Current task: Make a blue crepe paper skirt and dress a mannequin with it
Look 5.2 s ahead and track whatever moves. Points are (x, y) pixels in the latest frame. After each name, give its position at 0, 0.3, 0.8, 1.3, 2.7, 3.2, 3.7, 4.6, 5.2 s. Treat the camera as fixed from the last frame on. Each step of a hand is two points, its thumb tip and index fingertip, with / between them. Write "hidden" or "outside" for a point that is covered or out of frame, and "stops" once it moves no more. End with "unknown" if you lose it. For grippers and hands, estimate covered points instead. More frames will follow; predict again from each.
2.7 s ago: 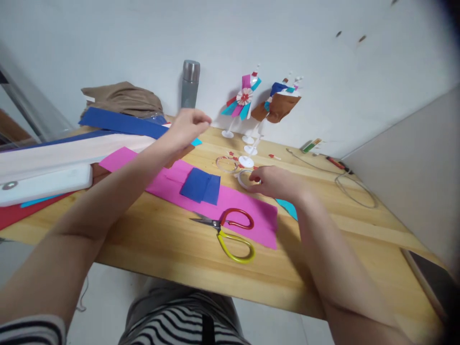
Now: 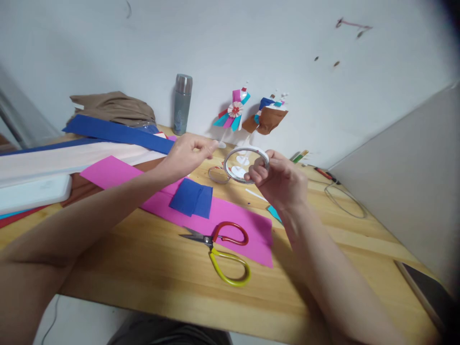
white double-sided tape roll: (247, 165) (250, 167) (260, 169) (253, 170) (231, 174) (231, 173) (232, 172) (230, 166) (234, 159)
right hand: (263, 156)/(268, 165) (270, 157)/(273, 168) (275, 160)/(272, 173) (269, 164)/(266, 176) (243, 166)/(241, 182) (241, 171)/(241, 183) (242, 171)/(244, 181) (232, 175)/(228, 176) (269, 158)/(274, 162)

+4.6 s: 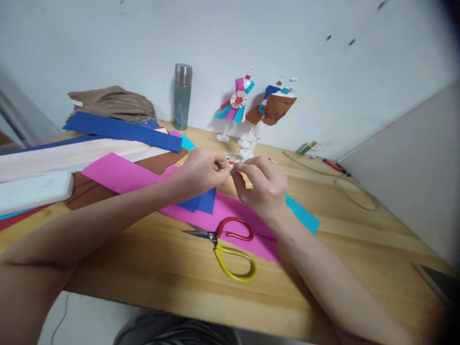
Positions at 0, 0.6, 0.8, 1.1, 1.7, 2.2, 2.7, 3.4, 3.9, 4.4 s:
white double-sided tape roll: (234, 160) (238, 152) (235, 116) (231, 112) (224, 118) (225, 119) (237, 127) (245, 125) (246, 128) (246, 129)
red and yellow scissors: (224, 243) (224, 243) (224, 243) (224, 243) (223, 245) (234, 243) (261, 199) (252, 249) (217, 245) (217, 245)
curled white tape strip: hidden (265, 150) (260, 150) (253, 149) hidden hidden hidden (244, 194) (244, 194) (248, 187)
left hand: (224, 169)/(222, 178) (222, 155)/(219, 159) (210, 123)/(197, 132) (204, 118)/(194, 126) (202, 126)/(200, 125) (203, 127)/(200, 127) (211, 132)/(207, 137) (214, 132)/(207, 140) stops
right hand: (236, 169)/(231, 170) (275, 150)/(281, 154) (276, 155)/(285, 158) (274, 154)/(280, 157) (233, 244)/(219, 231) (242, 250)/(229, 236) (266, 185)/(245, 193) (239, 247)/(233, 231) (267, 204)/(255, 192) (262, 196)/(260, 197)

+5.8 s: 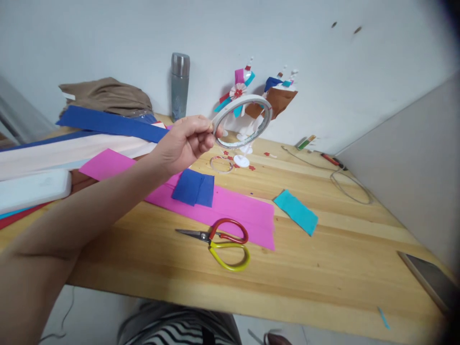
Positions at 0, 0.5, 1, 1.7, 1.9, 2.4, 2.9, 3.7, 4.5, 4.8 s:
white double-sided tape roll: (241, 121) (240, 126) (238, 146) (209, 127) (210, 121) (213, 121) (211, 118) (220, 137) (217, 128) (216, 137)
small blue crepe paper piece: (193, 188) (193, 188) (193, 188) (193, 188) (193, 188) (193, 188) (193, 188) (179, 192) (220, 180) (245, 166)
left hand: (212, 126)/(204, 135) (210, 127)/(204, 136) (219, 144)/(215, 151) (199, 126)/(198, 133) (193, 122)/(195, 127) (195, 123)/(195, 127) (192, 121)/(193, 125) (205, 140)/(206, 143) (204, 131)/(202, 135) (204, 140)/(203, 142)

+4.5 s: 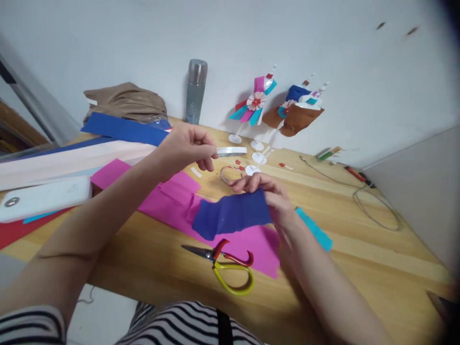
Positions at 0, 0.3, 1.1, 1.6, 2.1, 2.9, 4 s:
white double-sided tape roll: (231, 151) (229, 159) (225, 163) (223, 162) (223, 162) (236, 188) hidden
small blue crepe paper piece: (231, 214) (258, 203) (259, 176) (268, 171) (264, 183) (253, 225) (250, 224)
left hand: (218, 154)/(215, 158) (217, 160)/(216, 163) (217, 163)/(215, 165) (214, 161)/(213, 165) (214, 160)/(213, 164) (232, 188)/(230, 192) (232, 187)/(232, 195)
right hand: (248, 195)/(253, 194) (261, 180)/(265, 176) (276, 165)/(275, 159) (282, 170)/(281, 156) (275, 167)/(275, 171) (241, 198)/(243, 198) (238, 198)/(241, 200)

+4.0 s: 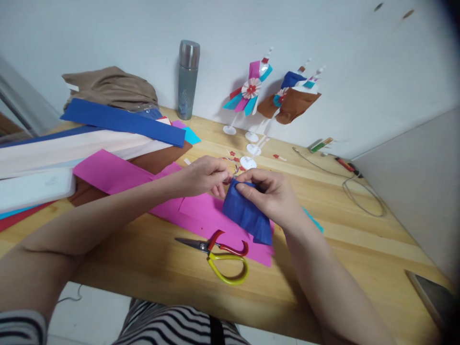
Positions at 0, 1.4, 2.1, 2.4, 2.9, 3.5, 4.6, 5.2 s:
small blue crepe paper piece: (245, 211) (243, 212) (240, 207) (240, 204) (242, 205) (241, 203) (239, 203) (234, 202)
left hand: (226, 177)/(226, 184) (233, 186)/(226, 191) (224, 178)/(221, 185) (228, 179)/(222, 188) (232, 182)/(221, 192) (231, 183)/(239, 174) (225, 172)/(219, 180) (229, 172)/(224, 179)
right hand: (232, 186)/(235, 189) (238, 186)/(238, 189) (238, 187)/(240, 193) (240, 183)/(241, 189) (236, 184)/(239, 188) (242, 182)/(245, 187) (236, 181)/(240, 185) (234, 180)/(240, 186)

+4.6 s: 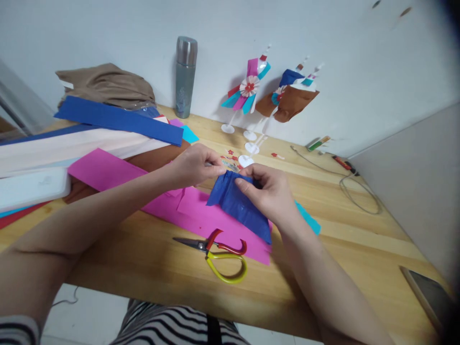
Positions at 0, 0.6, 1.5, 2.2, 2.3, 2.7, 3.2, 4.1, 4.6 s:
white double-sided tape roll: (226, 167) (226, 167) (228, 164) (226, 165) (227, 164) (230, 160) (231, 160) (226, 172) (220, 158)
left hand: (223, 170)/(217, 179) (227, 171)/(222, 178) (232, 173)/(220, 180) (229, 171)/(218, 175) (230, 172)/(219, 175) (233, 174)/(224, 176) (234, 175)/(226, 177) (226, 176)/(203, 185) (227, 173)/(212, 183)
right hand: (234, 180)/(238, 184) (232, 179)/(238, 184) (230, 175)/(244, 187) (233, 180)/(240, 183) (233, 180)/(238, 183) (234, 179)/(244, 185) (235, 179)/(246, 183) (226, 185)/(228, 178) (230, 182)/(234, 163)

